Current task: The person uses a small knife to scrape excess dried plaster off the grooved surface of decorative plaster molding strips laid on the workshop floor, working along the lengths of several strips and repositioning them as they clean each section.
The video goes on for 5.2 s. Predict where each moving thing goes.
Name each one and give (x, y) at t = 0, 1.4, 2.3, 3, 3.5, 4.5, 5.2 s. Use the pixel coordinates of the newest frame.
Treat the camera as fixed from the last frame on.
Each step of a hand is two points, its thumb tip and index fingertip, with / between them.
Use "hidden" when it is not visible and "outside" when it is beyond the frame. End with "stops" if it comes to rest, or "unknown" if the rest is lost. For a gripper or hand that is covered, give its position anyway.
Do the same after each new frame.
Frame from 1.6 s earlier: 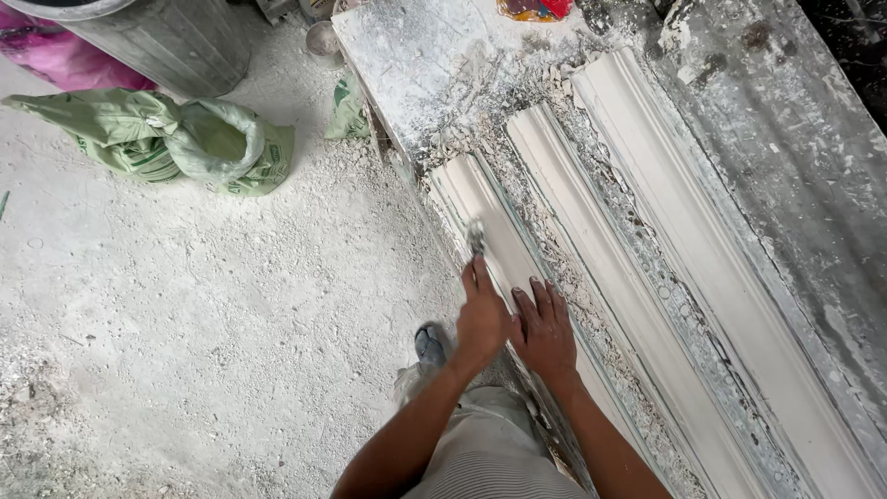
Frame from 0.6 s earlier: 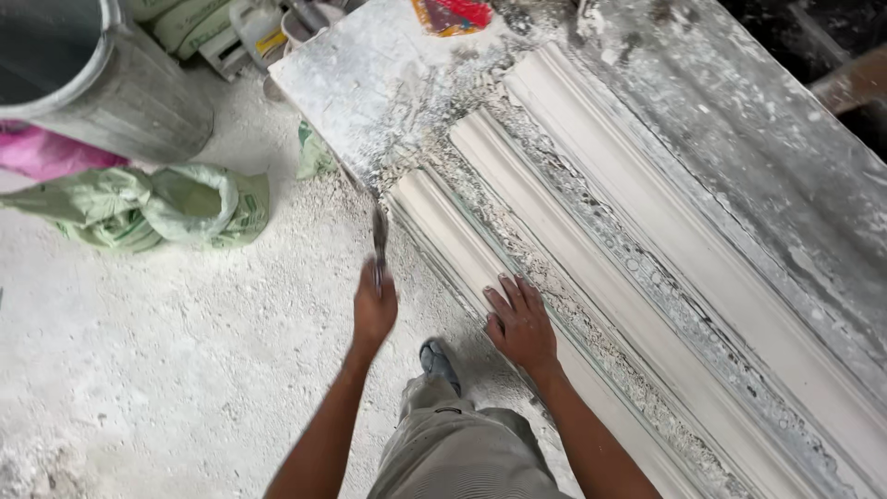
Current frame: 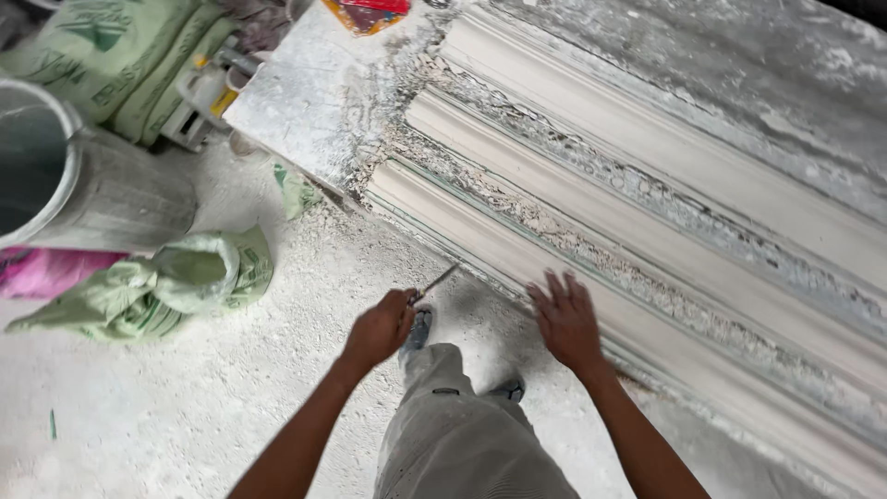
small scraper knife with purple handle: (427, 287) (509, 293) (547, 316) (702, 413) (741, 440) outside (836, 496)
left hand: (416, 314)/(415, 294) (475, 303)/(496, 297) (521, 322)/(537, 320) (672, 421)/(684, 415) (710, 450)/(722, 440) outside outside
right hand: (537, 310)/(532, 286) (588, 376)/(625, 346) (597, 375)/(637, 350) (754, 452)/(815, 454) (757, 475)/(798, 463) outside outside

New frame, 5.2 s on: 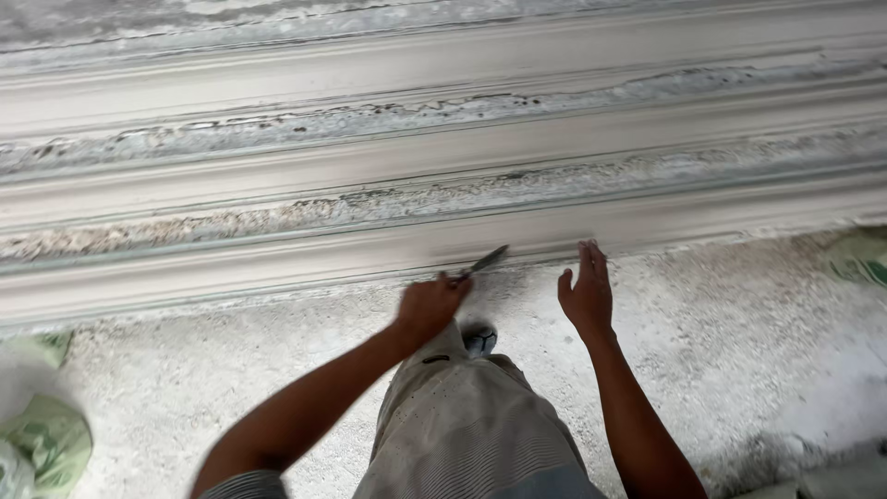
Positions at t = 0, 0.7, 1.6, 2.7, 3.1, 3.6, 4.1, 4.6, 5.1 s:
small scraper knife with purple handle: (474, 268) (562, 268) (561, 267) (561, 253) (622, 254) (650, 248) (589, 258) (625, 251) (662, 248)
left hand: (456, 297)/(467, 281) (545, 292)/(547, 284) (544, 295)/(545, 282) (553, 273)/(554, 265) (607, 273)/(609, 266) (638, 270)/(633, 265) (569, 285)/(582, 267) (620, 276)/(624, 263) (665, 270)/(669, 260)
right hand: (565, 266)/(579, 235) (570, 267)/(591, 238) (677, 250)/(718, 218) (714, 241)/(739, 204) (711, 244)/(736, 205) (709, 245)/(742, 202) (714, 254)/(737, 215) (798, 253)/(815, 224) (815, 225)/(840, 191)

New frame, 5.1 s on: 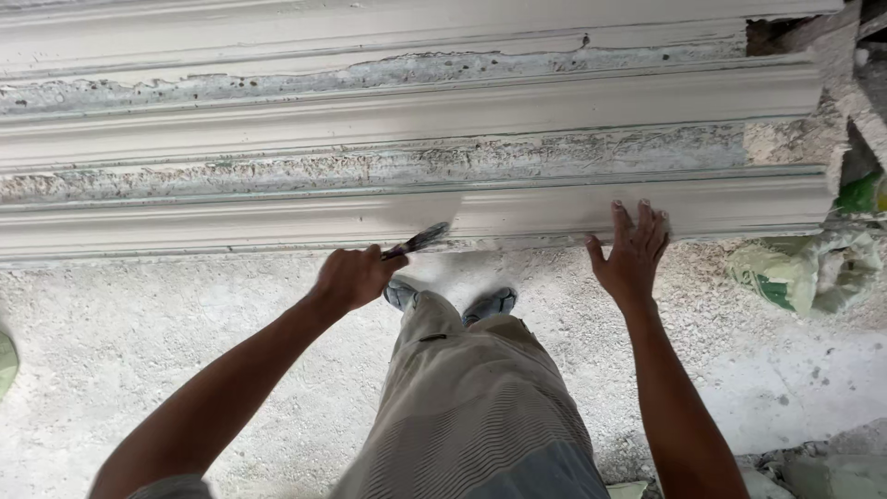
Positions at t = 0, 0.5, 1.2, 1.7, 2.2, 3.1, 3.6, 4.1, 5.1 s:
small scraper knife with purple handle: (409, 245) (487, 250) (496, 258) (526, 247) (545, 241) (600, 238) (692, 234) (792, 237) (537, 252)
left hand: (403, 269)/(421, 259) (473, 276)/(472, 273) (493, 288)/(506, 270) (513, 274)/(524, 261) (534, 267)/(539, 258) (609, 263)/(616, 250) (687, 261)/(665, 269) (779, 256)/(760, 260) (548, 240)/(551, 247)
right hand: (586, 235)/(616, 199) (586, 236)/(615, 201) (591, 247)/(618, 209) (694, 228)/(723, 196) (713, 230)/(745, 192) (758, 230)/(821, 202) (756, 231)/(808, 207) (780, 236)/(806, 214) (657, 185)/(654, 167)

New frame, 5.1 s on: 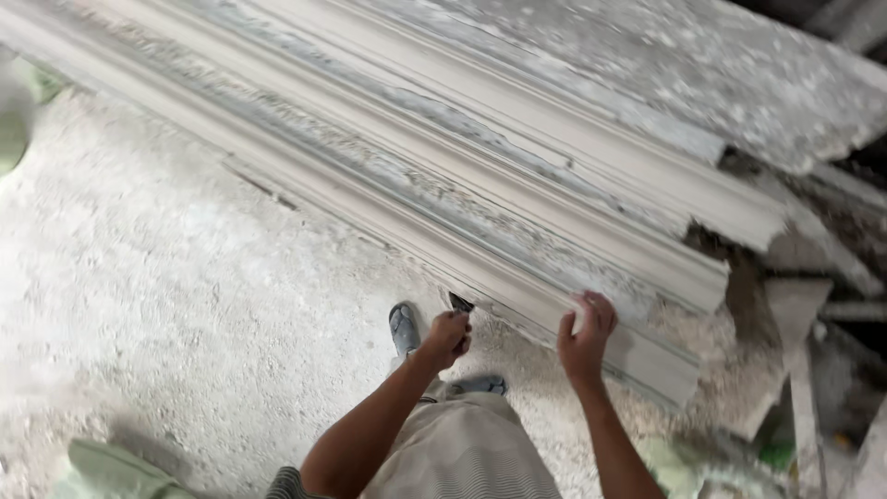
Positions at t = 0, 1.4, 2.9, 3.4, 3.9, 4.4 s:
small scraper knife with purple handle: (459, 310) (168, 246) outside outside outside outside
left hand: (471, 305)/(473, 315) (170, 243)/(181, 263) outside outside outside outside
right hand: (570, 306)/(574, 291) (145, 257)/(165, 252) outside outside (96, 18)/(117, 4) (115, 35)/(135, 25)

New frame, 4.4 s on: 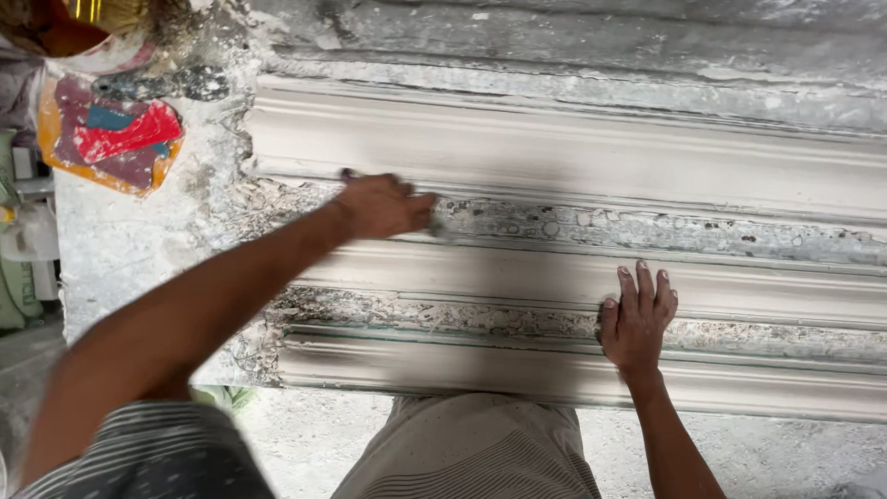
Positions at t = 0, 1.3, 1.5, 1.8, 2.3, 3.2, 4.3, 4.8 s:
small scraper knife with purple handle: (395, 204) (509, 211) (579, 216) (490, 219) (653, 216) (712, 230) (791, 230) (771, 226)
left hand: (386, 218)/(419, 220) (524, 239)/(540, 222) (596, 238)/(591, 230) (501, 230)/(517, 216) (656, 235)/(678, 224) (717, 245)/(724, 235) (798, 247)/(799, 241) (769, 244)/(797, 232)
right hand: (610, 300)/(621, 272) (679, 313)/(708, 287) (680, 312)/(711, 286) (663, 313)/(697, 285) (736, 331)/(759, 301) (878, 312)/outside (849, 314)/(886, 290) outside

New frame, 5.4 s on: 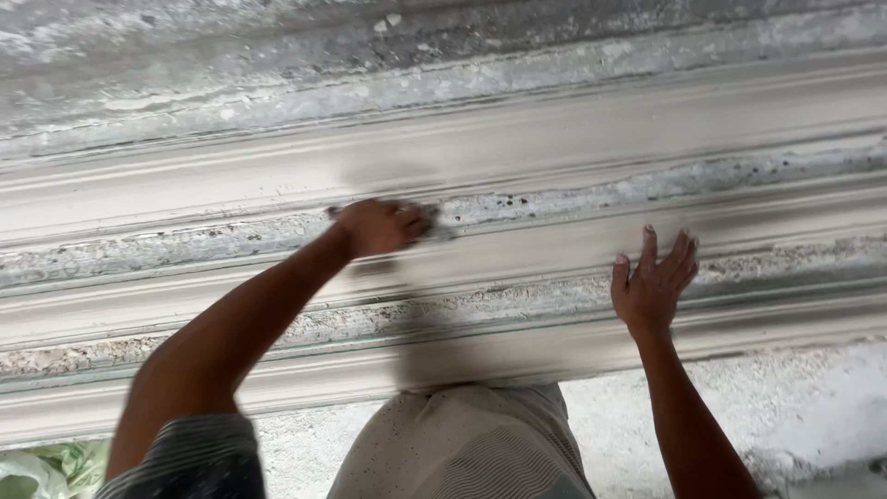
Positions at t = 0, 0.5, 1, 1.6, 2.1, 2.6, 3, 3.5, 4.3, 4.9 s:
small scraper knife with purple handle: (392, 222) (484, 210) (523, 200) (594, 186) (643, 181) (655, 173) (648, 179) (619, 186) (722, 172) (839, 167)
left hand: (416, 245)/(440, 221) (483, 223)/(496, 215) (529, 214)/(537, 209) (614, 206)/(614, 200) (659, 199)/(658, 190) (673, 197)/(675, 191) (668, 201)/(675, 190) (643, 204)/(642, 197) (741, 189)/(742, 180) (856, 179)/(845, 171)
right hand: (621, 254)/(648, 227) (617, 260)/(646, 233) (616, 259)/(643, 232) (606, 261)/(631, 233) (804, 239)/(825, 213) (786, 244)/(820, 217) (784, 243)/(818, 217) (784, 242)/(822, 215) (833, 249)/(843, 225) outside

